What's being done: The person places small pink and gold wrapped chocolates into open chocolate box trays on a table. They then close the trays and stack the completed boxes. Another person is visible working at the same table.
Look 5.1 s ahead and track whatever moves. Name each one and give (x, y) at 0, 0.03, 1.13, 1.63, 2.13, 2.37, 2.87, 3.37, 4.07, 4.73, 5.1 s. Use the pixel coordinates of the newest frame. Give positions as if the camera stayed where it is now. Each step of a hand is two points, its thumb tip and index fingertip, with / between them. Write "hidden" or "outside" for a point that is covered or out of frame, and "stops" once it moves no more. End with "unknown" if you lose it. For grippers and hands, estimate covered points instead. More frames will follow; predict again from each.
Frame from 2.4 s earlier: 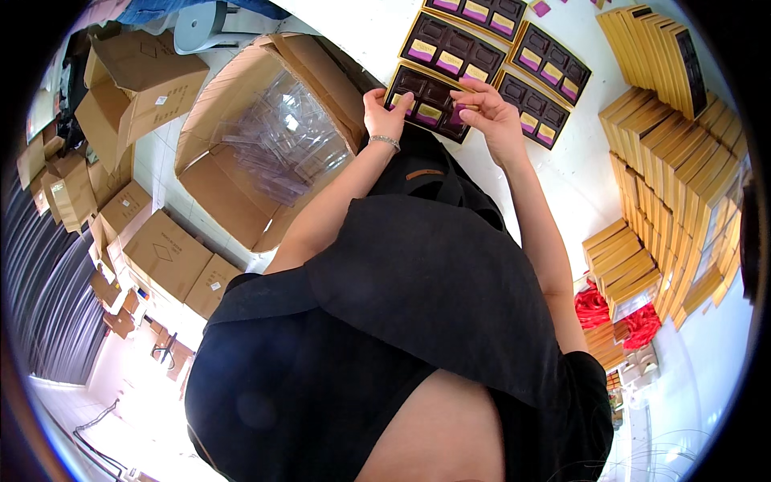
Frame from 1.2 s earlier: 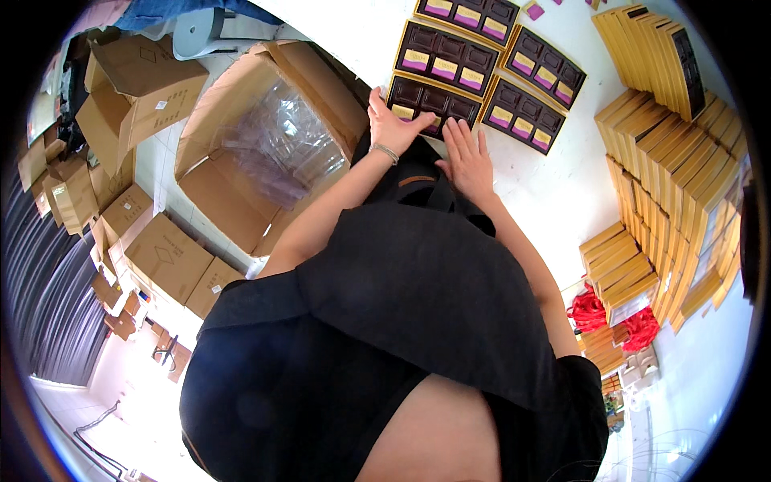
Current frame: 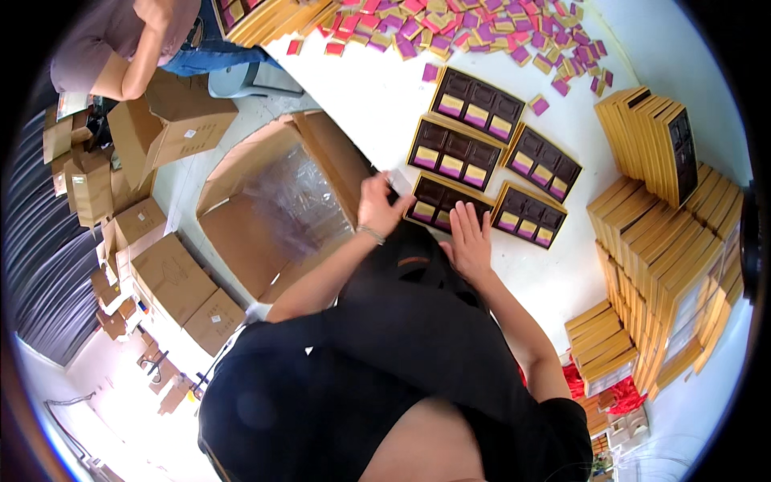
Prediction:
purple and gold wrapped chocolate: (399, 182) (391, 168) hidden hidden hidden hidden hidden hidden hidden hidden hidden
pink and gold wrapped chocolate: hidden hidden hidden hidden hidden hidden (499, 74) (507, 103) stops
pink and gold wrapped chocolate: hidden hidden hidden (514, 41) (519, 53) (531, 75) (535, 117) (538, 141) (529, 143) stops
left hand: (409, 194)/(391, 169) (402, 176)/(384, 152) (460, 84)/(455, 68) (459, 60)/(453, 46) (458, 32)/(456, 11) (447, 27)/(443, 13) (496, 75)/(496, 65) (506, 98)/(521, 103) (501, 137)/(510, 101) (506, 54)/(516, 43) (487, 50)/(497, 30)
right hand: (441, 236)/(450, 206) (447, 224)/(457, 194) (491, 106)/(484, 90) (511, 40)/(513, 35) (514, 57)/(519, 46) (532, 74)/(532, 68) (541, 126)/(542, 120) (544, 142)/(546, 130) (531, 146)/(536, 138) (536, 100)/(541, 86) (508, 70)/(511, 55)

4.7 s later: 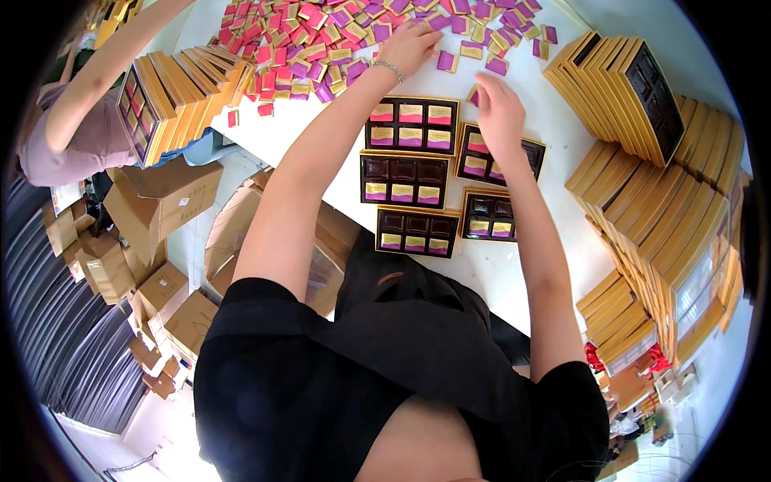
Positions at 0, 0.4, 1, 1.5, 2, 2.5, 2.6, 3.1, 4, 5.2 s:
pink and gold wrapped chocolate: hidden (428, 49) (537, 138) (524, 152) hidden hidden hidden (529, 158) stops
pink and gold wrapped chocolate: hidden hidden hidden (477, 80) (508, 145) (502, 147) (502, 148) stops
pink and gold wrapped chocolate: hidden hidden hidden (459, 96) (493, 160) (408, 156) (380, 163) (397, 172) (372, 168) (372, 168)
left hand: (434, 49)/(440, 34) (413, 52)/(416, 27) (410, 32)/(404, 26) (467, 74)/(469, 78) (493, 138)/(493, 123) (396, 155)/(395, 140) (377, 163)/(385, 152) (364, 164)/(371, 161) (317, 53)/(315, 38) (413, 202)/(404, 161)
right hand: (475, 92)/(475, 74) (441, 66)/(438, 49) (541, 130)/(539, 125) (524, 163)/(518, 147) (518, 144)/(517, 133) (511, 165)/(504, 147) (510, 166)/(503, 147) (391, 163)/(388, 152) (386, 156)/(374, 144) (423, 194)/(422, 166)

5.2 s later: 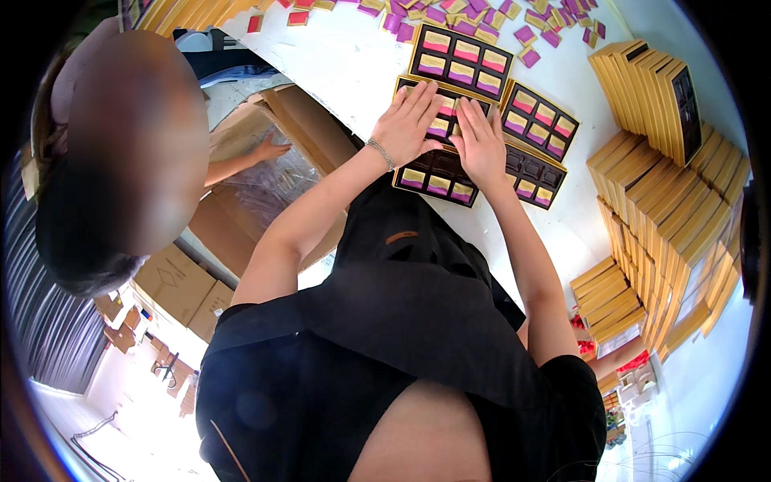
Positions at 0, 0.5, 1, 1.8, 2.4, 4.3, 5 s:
pink and gold wrapped chocolate: hidden hidden hidden (530, 86) (514, 160) hidden hidden
pink and gold wrapped chocolate: hidden hidden hidden (339, 16) (492, 160) (536, 173) (534, 178)
left hand: (441, 143)/(442, 99) (442, 148)/(443, 98) (347, 15)/outside (342, 24)/(347, 20) (483, 158)/(485, 149) (514, 183)/(529, 160) (493, 196)/(513, 164)

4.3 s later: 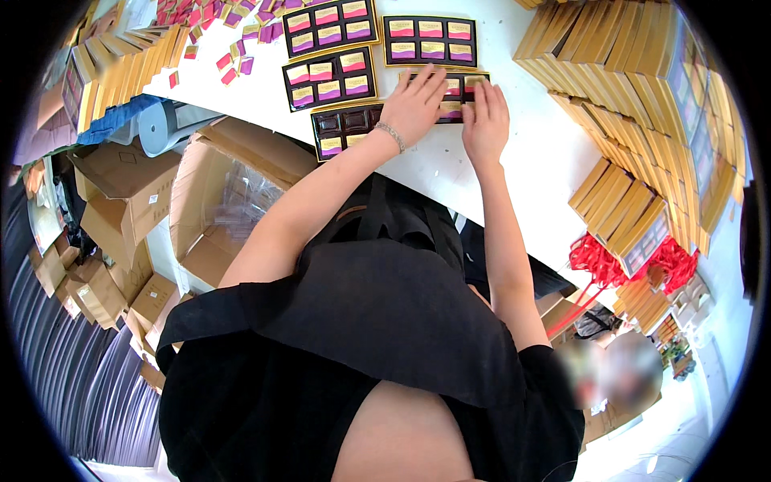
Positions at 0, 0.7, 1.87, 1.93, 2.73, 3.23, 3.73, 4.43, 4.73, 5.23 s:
pink and gold wrapped chocolate: hidden hidden hidden hidden (300, 52) (352, 120) (341, 128) stops
pink and gold wrapped chocolate: hidden hidden hidden hidden (228, 70) (308, 107) (395, 115) (379, 119) (385, 117) hidden
pink and gold wrapped chocolate: hidden hidden hidden hidden hidden (305, 117) (331, 123) (313, 140) (338, 131) (335, 124)
left hand: (443, 112)/(446, 82) (432, 136)/(434, 94) (247, 81)/(227, 73) (240, 81)/(225, 75) (237, 64)/(222, 64) (289, 103)/(309, 96) (322, 126)/(333, 108) (328, 134)/(331, 132) (327, 135)/(329, 126) (328, 126)/(339, 111)
right hand: (464, 105)/(475, 86) (445, 123)/(456, 92) (241, 67)/(231, 64) (243, 69)/(234, 67) (303, 46)/(303, 35) (361, 118)/(354, 106) (394, 105)/(396, 100) (372, 117)/(373, 107) (345, 132)/(345, 124) (373, 145)/(378, 115)

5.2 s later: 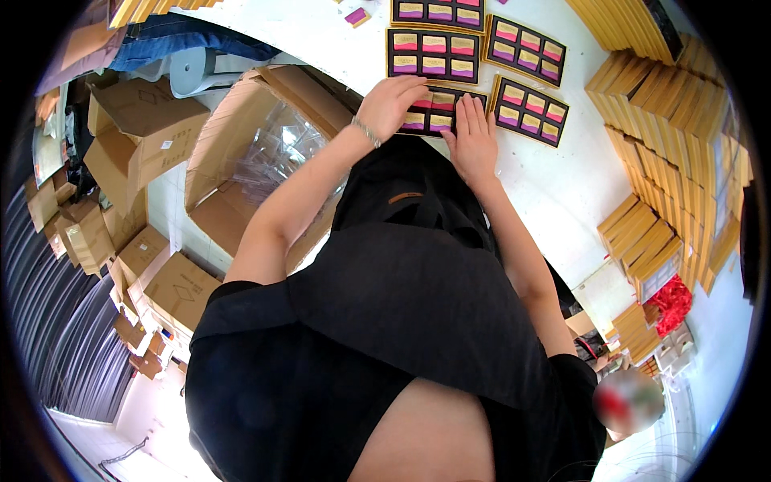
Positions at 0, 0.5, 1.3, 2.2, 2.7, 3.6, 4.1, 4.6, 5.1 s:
black and gold chocolate tray: (441, 112) (441, 112) (493, 135) (498, 135) (498, 135) (498, 135) (500, 137) (507, 181) (577, 207)
clear plastic lid: hidden hidden hidden hidden (425, 212) (511, 143) (500, 137) (507, 181) (577, 207)
clear plastic lid: hidden hidden hidden (312, 128) (349, 201) (432, 51) (440, 21) outside outside
left hand: (411, 99)/(426, 87) (420, 144)/(421, 103) (471, 161)/(462, 119) (310, 133)/(311, 128) (328, 228)/(346, 186) (442, 70)/(440, 70) (453, 119)/(452, 111) (478, 104)/(472, 81) outside
right hand: (447, 130)/(461, 103) (438, 141)/(457, 106) (505, 154)/(522, 126) (402, 196)/(419, 162) (471, 186)/(468, 156) (504, 191)/(514, 142) (488, 169)/(485, 121) (493, 201)/(510, 165) (547, 199)/(586, 178)

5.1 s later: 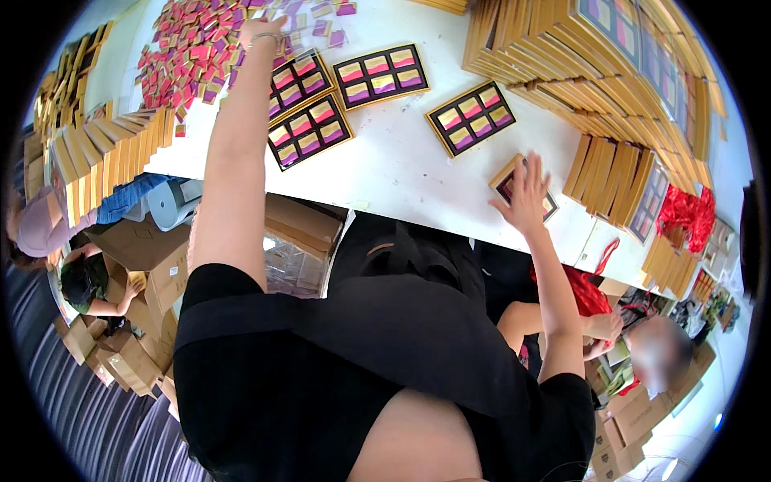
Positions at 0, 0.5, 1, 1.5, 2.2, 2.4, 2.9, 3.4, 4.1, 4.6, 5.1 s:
black and gold chocolate tray: (471, 118) (452, 132) (445, 137) (444, 137) (475, 143) stops
black and gold chocolate tray: (308, 131) (308, 131) (308, 131) (308, 131) (312, 132) (313, 132) (343, 141) (358, 148) (404, 146) (518, 139) (515, 141)
clear plastic lid: (289, 48) (351, 96) (453, 144) (447, 137) (484, 135) (484, 135) (484, 135) (484, 135) (484, 135) hidden hidden
clear plastic lid: (295, 81) (295, 81) (295, 81) (295, 81) (351, 92) (367, 139) (346, 145) (351, 152) (381, 159) (475, 145) (469, 156)
pink and gold wrapped chocolate: (279, 135) (279, 135) (279, 135) (279, 135) (281, 134) (281, 134) (313, 141) (325, 151) hidden hidden hidden
pink and gold wrapped chocolate: (449, 118) (427, 130) hidden hidden hidden hidden hidden hidden hidden hidden hidden
pink and gold wrapped chocolate: (470, 107) (451, 122) hidden hidden hidden hidden hidden hidden hidden hidden hidden
left hand: (289, 19)/(271, 24) (327, 83)/(333, 68) (399, 142)/(389, 130) (414, 153)/(401, 132) (337, 129)/(351, 120) (289, 152)/(268, 140) (304, 162)/(290, 148) (304, 164)/(297, 156) (289, 198)/(280, 194) (273, 206)/(273, 191) (273, 231)/(269, 223)
right hand: (491, 198)/(517, 156) (481, 137)/(508, 108) (475, 169)/(454, 112) (456, 165)/(436, 112) (411, 170)/(381, 73) (379, 178)/(351, 115) (360, 178)/(341, 120) (355, 186)/(322, 143) (394, 180)/(388, 134) (492, 172)/(504, 123) (483, 169)/(497, 120)

